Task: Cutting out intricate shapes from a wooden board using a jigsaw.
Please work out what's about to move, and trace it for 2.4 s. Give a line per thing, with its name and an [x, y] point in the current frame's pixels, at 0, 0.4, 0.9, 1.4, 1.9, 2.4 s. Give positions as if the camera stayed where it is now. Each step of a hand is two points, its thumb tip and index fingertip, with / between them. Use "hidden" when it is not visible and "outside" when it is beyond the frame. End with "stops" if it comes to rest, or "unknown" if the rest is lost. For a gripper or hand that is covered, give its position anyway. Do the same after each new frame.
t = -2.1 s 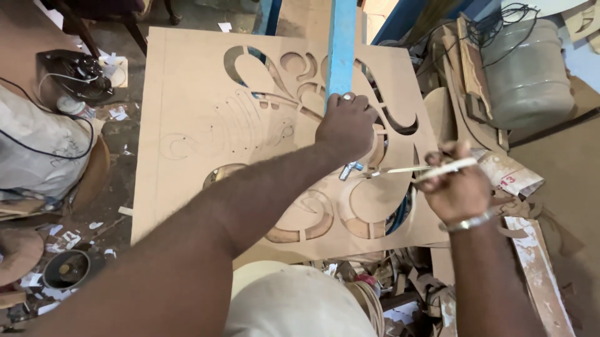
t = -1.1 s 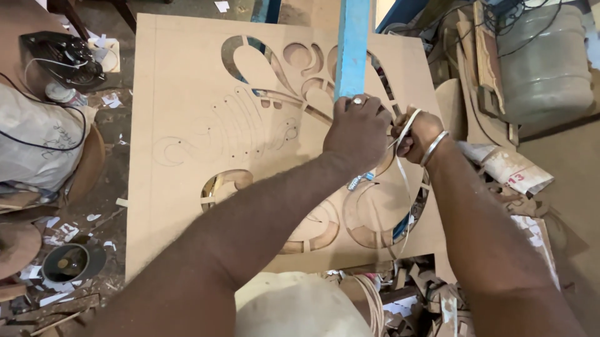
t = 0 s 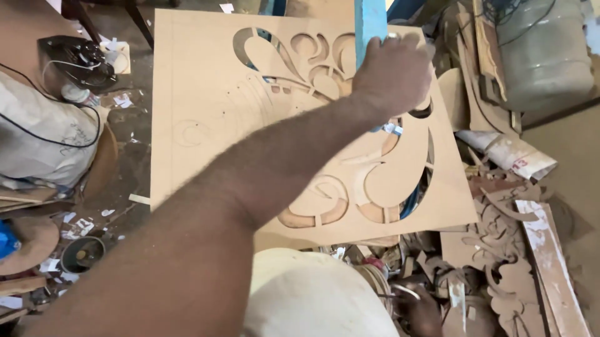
wooden board with ornamental cutouts: [292, 112] [292, 112] [297, 125] [305, 113] [318, 108] [346, 112]
left hand: [418, 79]/[418, 62] [206, 135]/[188, 101] [160, 206]/[173, 217] [130, 212]/[160, 216] [188, 248]/[206, 242] [203, 142]/[232, 142]
right hand: [410, 287]/[397, 287] [420, 280]/[419, 278] [421, 225]/[407, 217] [461, 218]/[463, 202] [433, 191]/[436, 180] [430, 203]/[435, 179]

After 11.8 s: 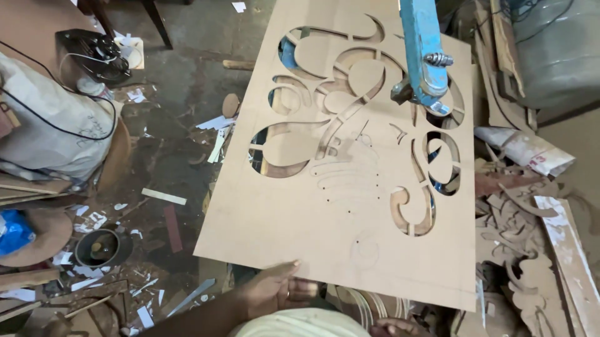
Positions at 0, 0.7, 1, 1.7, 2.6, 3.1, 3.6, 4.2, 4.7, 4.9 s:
wooden board with ornamental cutouts: [361, 136] [364, 130] [371, 119] [381, 132] stops
left hand: [297, 263]/[310, 278] [478, 42]/[477, 24] [428, 74]/[427, 78] [435, 94]/[450, 92] [439, 98]/[461, 92] [437, 97]/[462, 91] [441, 100]/[464, 92] [437, 98]/[472, 92] [434, 107]/[462, 96] [437, 120]/[468, 104]
right hand: [389, 322]/[377, 320] [400, 105]/[403, 94] [399, 101]/[410, 80] [371, 106]/[403, 88] [379, 108]/[407, 89] [385, 107]/[415, 87] [408, 102]/[422, 85] [419, 109]/[419, 99] [413, 112]/[394, 112] [408, 124]/[391, 126]

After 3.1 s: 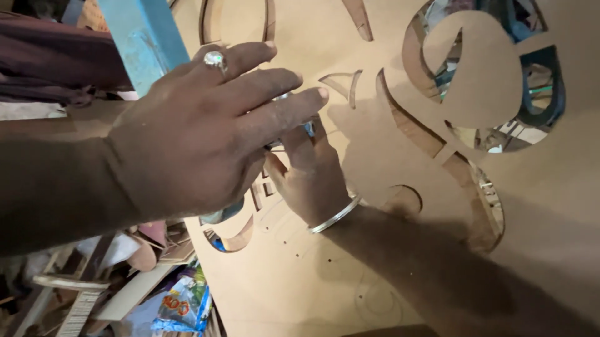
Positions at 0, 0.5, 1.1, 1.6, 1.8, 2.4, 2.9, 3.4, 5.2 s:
left hand: [264, 149]/[314, 94] [269, 154]/[315, 97] [259, 157]/[324, 93] [268, 171]/[303, 118] [294, 184]/[333, 122] [317, 124]/[335, 100] [284, 126]/[290, 109] [290, 129]/[288, 114] [303, 74]/[321, 59]
right hand: [269, 153]/[281, 100] [271, 146]/[269, 108] [283, 157]/[271, 143] [273, 170]/[279, 159] [309, 165]/[310, 161] outside [499, 191]/[488, 187] [493, 194]/[484, 191] unknown

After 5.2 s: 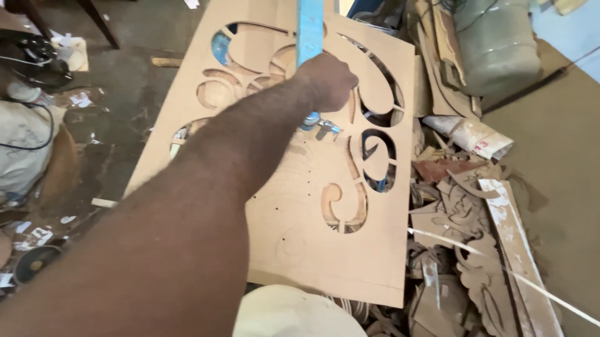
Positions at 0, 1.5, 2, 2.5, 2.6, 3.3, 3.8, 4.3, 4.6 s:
wooden board with ornamental cutouts: [295, 145] [295, 145] [295, 145] [295, 145] [295, 145] [285, 112] [280, 110] [277, 102] [278, 101]
left hand: [338, 90]/[340, 90] [352, 71]/[361, 66] [347, 72]/[347, 74] [261, 46]/[256, 23] [179, 59]/[174, 49] [184, 86]/[197, 97] [175, 62]/[192, 72] [245, 108]/[249, 82] [251, 113]/[252, 85]

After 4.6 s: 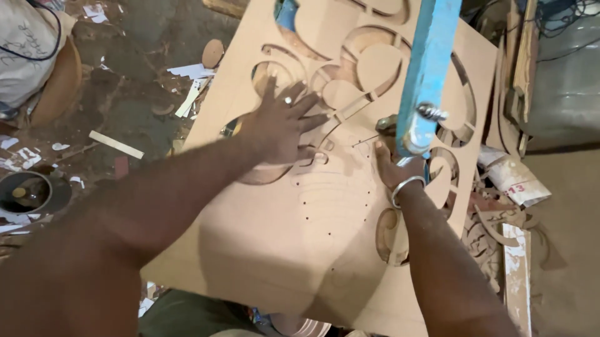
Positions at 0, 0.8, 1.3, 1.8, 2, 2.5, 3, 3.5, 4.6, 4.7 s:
wooden board with ornamental cutouts: [352, 148] [345, 140] [342, 147] [339, 157] [337, 159] [334, 159] [340, 156] [339, 149] [334, 156] [334, 156]
left hand: [316, 154]/[325, 116] [322, 167]/[315, 121] [322, 160]/[318, 115] [314, 155]/[320, 111] [312, 153]/[320, 112] [309, 145]/[324, 109] [316, 129]/[330, 92] [330, 129]/[323, 89] [330, 126]/[330, 89] [330, 126]/[329, 89]
right hand: [378, 146]/[398, 132] [375, 119]/[379, 94] [396, 113]/[393, 91] [378, 134]/[390, 122] [377, 141]/[390, 132] [375, 145]/[397, 137] [379, 146]/[402, 136] [379, 141]/[401, 136] [376, 139]/[389, 117] [376, 139]/[387, 117]

